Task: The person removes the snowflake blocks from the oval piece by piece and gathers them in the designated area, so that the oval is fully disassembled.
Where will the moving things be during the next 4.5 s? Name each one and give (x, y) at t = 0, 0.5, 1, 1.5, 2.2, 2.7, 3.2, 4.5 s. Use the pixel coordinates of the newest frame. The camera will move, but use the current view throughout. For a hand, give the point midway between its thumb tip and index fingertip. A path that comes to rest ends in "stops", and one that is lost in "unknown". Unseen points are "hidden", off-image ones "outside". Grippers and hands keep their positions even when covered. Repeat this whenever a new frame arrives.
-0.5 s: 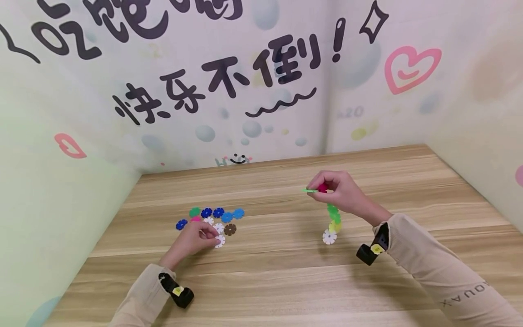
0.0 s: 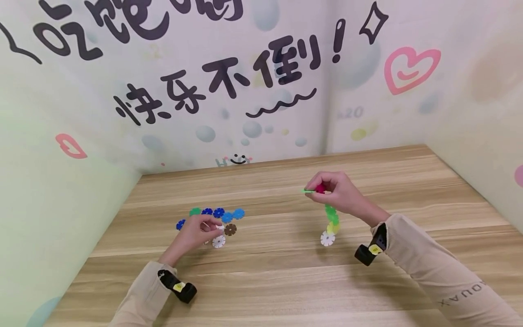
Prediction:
chain of snowflake blocks: (332, 219) (321, 224) (315, 231) (314, 232) (309, 219) (310, 220) (326, 211) (338, 207)
green snowflake block: (308, 192) (296, 196) (286, 202) (285, 203) (279, 195) (279, 199) (262, 193) (182, 229)
pink snowflake block: (320, 189) (307, 193) (299, 197) (298, 199) (291, 193) (291, 196) (311, 184) (325, 182)
brown snowflake block: hidden hidden hidden hidden (302, 205) (303, 207) hidden (334, 193)
green snowflake block: hidden hidden hidden hidden (308, 210) (309, 212) (325, 201) (339, 199)
green snowflake block: hidden hidden hidden hidden (310, 221) (312, 222) (327, 213) (338, 211)
left hand: (222, 230) (252, 212) (279, 204) (281, 204) (274, 196) (279, 198) (254, 194) (181, 225)
right hand: (307, 194) (295, 200) (287, 205) (286, 206) (289, 193) (288, 196) (312, 181) (322, 182)

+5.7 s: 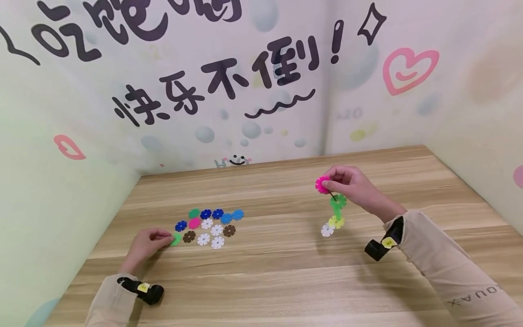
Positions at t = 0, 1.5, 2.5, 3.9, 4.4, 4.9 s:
chain of snowflake blocks: (337, 210) (305, 214) (303, 202) (305, 191) (341, 198) (338, 202)
pink snowflake block: (324, 184) (282, 196) (274, 185) (279, 199) (213, 196) (179, 207)
brown snowflake block: (333, 196) (298, 205) (288, 187) (292, 196) (319, 182) (317, 186)
green snowflake block: (338, 202) (304, 209) (297, 187) (304, 190) (333, 180) (330, 184)
green snowflake block: (337, 213) (306, 216) hidden hidden hidden hidden
left hand: (172, 237) (276, 199) (275, 188) (283, 197) (217, 196) (183, 208)
right hand: (321, 184) (287, 196) (287, 190) (293, 197) (319, 185) (317, 189)

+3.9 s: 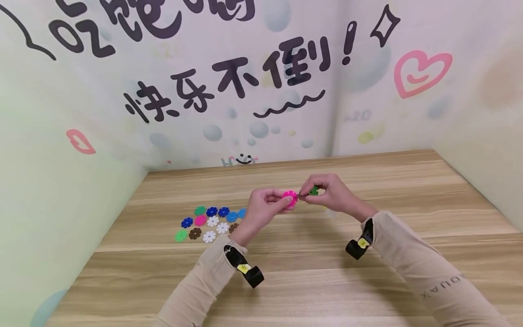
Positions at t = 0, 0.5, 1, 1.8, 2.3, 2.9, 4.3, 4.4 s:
chain of snowflake blocks: (314, 192) (349, 200) (347, 204) (350, 206) (348, 207) (349, 208) (310, 214) (310, 214)
pink snowflake block: (289, 199) (224, 194) (189, 203) (185, 208) (186, 211) stops
brown snowflake block: (301, 196) (327, 184) (325, 187) (327, 190) (325, 191) (324, 192) (287, 198) (286, 199)
green snowflake block: (313, 191) (342, 182) (339, 185) (340, 187) (339, 188) (338, 188) (299, 194) (298, 194)
left hand: (291, 197) (225, 194) (190, 205) (185, 209) (184, 211) (183, 205) (275, 195) (280, 197)
right hand: (301, 198) (328, 186) (325, 190) (327, 193) (326, 194) (325, 194) (288, 201) (288, 202)

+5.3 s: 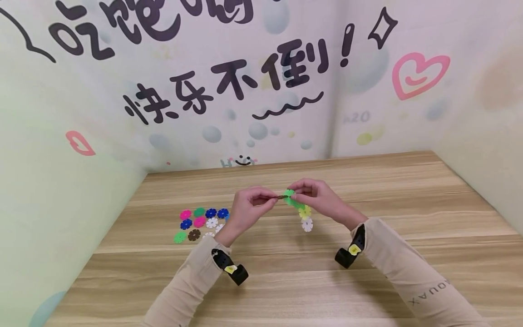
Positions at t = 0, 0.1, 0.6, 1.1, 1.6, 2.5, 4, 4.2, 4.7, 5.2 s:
chain of snowflake blocks: (302, 210) (303, 210) (307, 212) (322, 195) (323, 202) (324, 206) (311, 211) (310, 213) stops
brown snowflake block: (280, 196) (280, 197) (286, 201) (234, 184) (234, 224) (236, 241) (240, 244) stops
green snowflake block: (290, 196) (290, 197) (293, 199) (313, 179) (313, 188) (315, 192) (300, 198) (298, 200) (295, 200) (293, 200)
green snowflake block: (298, 205) (299, 206) (303, 208) (319, 189) (320, 197) (322, 201) (308, 207) (307, 208) (303, 205) (300, 201)
left hand: (276, 199) (276, 200) (281, 201) (236, 189) (231, 222) (237, 237) (279, 210) (285, 205) (293, 200) (289, 199)
right hand: (289, 194) (289, 193) (291, 196) (309, 179) (310, 186) (313, 190) (297, 195) stops

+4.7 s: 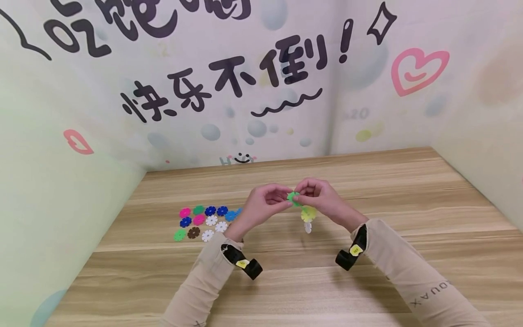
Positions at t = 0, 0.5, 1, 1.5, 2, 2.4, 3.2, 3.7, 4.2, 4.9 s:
chain of snowflake blocks: (306, 212) (306, 210) (303, 195) (304, 195) (305, 195) (306, 198) (335, 188) (333, 193) (331, 197) (330, 198)
green snowflake block: (294, 198) (292, 198) (285, 191) (285, 194) (286, 195) (286, 201) (232, 197) (239, 213) (245, 221) (249, 232)
green snowflake block: (302, 202) (299, 199) (295, 196) (297, 197) (296, 197) (298, 201) (326, 189) (324, 194) (322, 197) (321, 200)
left hand: (291, 197) (288, 197) (280, 190) (281, 194) (287, 196) (286, 201) (233, 200) (240, 218) (245, 221) (251, 229)
right hand: (293, 196) (292, 194) (292, 195) (293, 198) (294, 199) (296, 202) (324, 192) (322, 197) (319, 201) (319, 203)

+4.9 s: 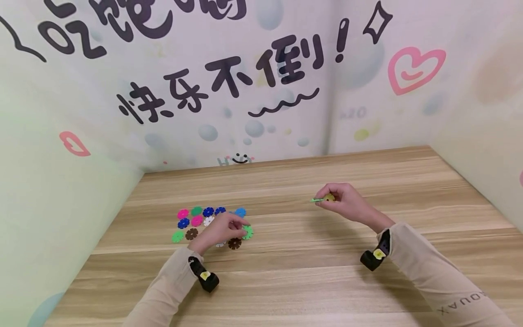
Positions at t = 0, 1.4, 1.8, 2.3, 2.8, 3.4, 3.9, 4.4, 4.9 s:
chain of snowflake blocks: (328, 198) (314, 202) (307, 204) (303, 205) (298, 202) (297, 202) (296, 204) (298, 207) (296, 209)
green snowflake block: (318, 200) (305, 204) (295, 205) (293, 206) (287, 202) (288, 204) (287, 207) stops
left hand: (248, 230) (267, 217) (284, 212) (289, 209) (284, 205) (284, 207) (289, 207) (289, 208) (285, 210)
right hand: (316, 203) (304, 206) (295, 208) (292, 209) (292, 203) (294, 199) (293, 200) (295, 202) (293, 205)

